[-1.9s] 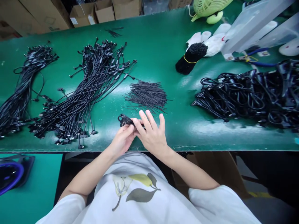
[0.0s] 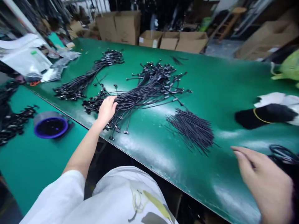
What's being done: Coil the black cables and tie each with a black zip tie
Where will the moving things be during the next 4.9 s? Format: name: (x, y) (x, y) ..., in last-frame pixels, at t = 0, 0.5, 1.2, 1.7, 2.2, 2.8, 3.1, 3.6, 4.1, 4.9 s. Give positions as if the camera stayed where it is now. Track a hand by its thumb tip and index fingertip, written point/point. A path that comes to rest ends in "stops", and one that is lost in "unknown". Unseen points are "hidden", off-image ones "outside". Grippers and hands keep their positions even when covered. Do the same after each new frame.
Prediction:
black cable: hidden hidden (141, 94) (132, 43) (143, 73) (143, 127) (122, 116) (123, 108) (128, 116) (145, 127)
left hand: (116, 103)/(118, 96) (120, 107)/(121, 100) (131, 92)/(134, 92) (96, 104)/(98, 105) (99, 102)/(103, 105) (121, 124)/(128, 131) (100, 109)/(106, 107) (101, 115)/(109, 110) (116, 113)/(123, 111) (142, 134)/(141, 140)
right hand: (240, 161)/(233, 144) (163, 136)/(161, 136) (144, 102)/(148, 86) outside unknown

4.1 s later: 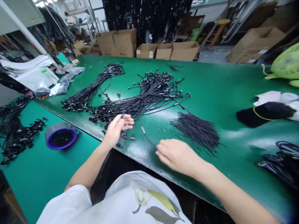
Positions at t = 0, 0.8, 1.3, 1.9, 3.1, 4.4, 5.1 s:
black cable: (135, 122) (153, 131) (153, 153) (161, 155) (162, 151) hidden (151, 130)
left hand: (125, 120)/(131, 118) (150, 138)/(150, 144) (155, 160)/(157, 164) (160, 153)/(160, 161) (163, 152)/(161, 157) (157, 152)/(158, 144) (150, 136)/(153, 129)
right hand: (159, 149)/(161, 151) (161, 130)/(159, 137) (162, 139)/(148, 138) (176, 130)/(165, 132) (219, 138)/(216, 138) (161, 156)/(152, 154) unknown

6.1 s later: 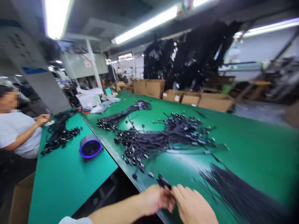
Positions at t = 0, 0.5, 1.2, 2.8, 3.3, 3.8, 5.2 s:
black cable: (165, 185) (178, 193) (193, 206) hidden hidden hidden hidden
black cable: hidden hidden hidden hidden hidden (166, 126) (188, 174)
black zip tie: (176, 186) (178, 195) hidden hidden hidden hidden hidden
left hand: (171, 181)/(171, 198) (182, 195)/(181, 184) (198, 215)/(195, 194) (169, 178)/(175, 173) (143, 126)/(143, 127) (146, 126)/(146, 126) (185, 178)/(187, 182)
right hand: (183, 191)/(174, 189) (179, 194)/(174, 205) (206, 213)/(206, 208) unknown

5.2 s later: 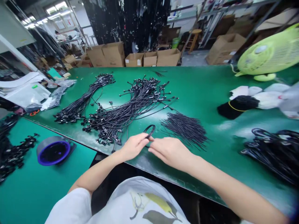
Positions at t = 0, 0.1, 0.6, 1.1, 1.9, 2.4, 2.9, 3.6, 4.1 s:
black cable: (149, 134) (150, 139) (146, 136) (150, 155) (154, 158) (158, 163) (144, 140) (151, 155) (157, 166)
left hand: (148, 138)/(151, 140) (151, 142)/(152, 147) (140, 134)/(142, 151) (156, 167)/(158, 169) (157, 155)/(159, 162) (161, 153)/(161, 162) (140, 132)/(146, 137) (156, 151)/(152, 159) (159, 165)/(153, 171)
right hand: (149, 151)/(153, 152) (150, 141)/(154, 144) (155, 130)/(154, 139) (149, 141)/(147, 143) (156, 135)/(155, 137) (163, 136)/(158, 136) (143, 147)/(148, 140) (155, 159)/(151, 150) (159, 167)/(161, 168)

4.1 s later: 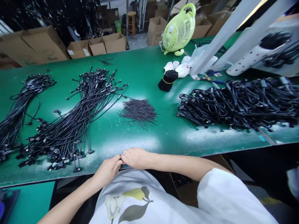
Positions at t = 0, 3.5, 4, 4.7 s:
black cable: (121, 161) (102, 143) (99, 147) (94, 154)
left hand: (122, 160)/(119, 168) (106, 149)/(105, 148) unknown

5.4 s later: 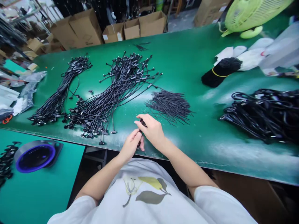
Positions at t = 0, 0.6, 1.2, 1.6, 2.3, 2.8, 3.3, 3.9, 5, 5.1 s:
black cable: (141, 131) (164, 143) hidden hidden hidden hidden hidden hidden hidden hidden
black cable: hidden hidden hidden hidden (128, 77) (133, 121) (112, 116) (128, 128) (135, 138) (136, 142)
left hand: (143, 132)/(143, 137) (161, 145)/(160, 145) (128, 128)/(131, 126) (90, 100)/(91, 100) (78, 108)/(81, 113) (127, 127)/(135, 128) (100, 120)/(106, 119) (120, 127)/(127, 138) (137, 146)/(138, 150) (135, 142)/(139, 150)
right hand: (135, 121)/(135, 119) (174, 124)/(169, 124) unknown

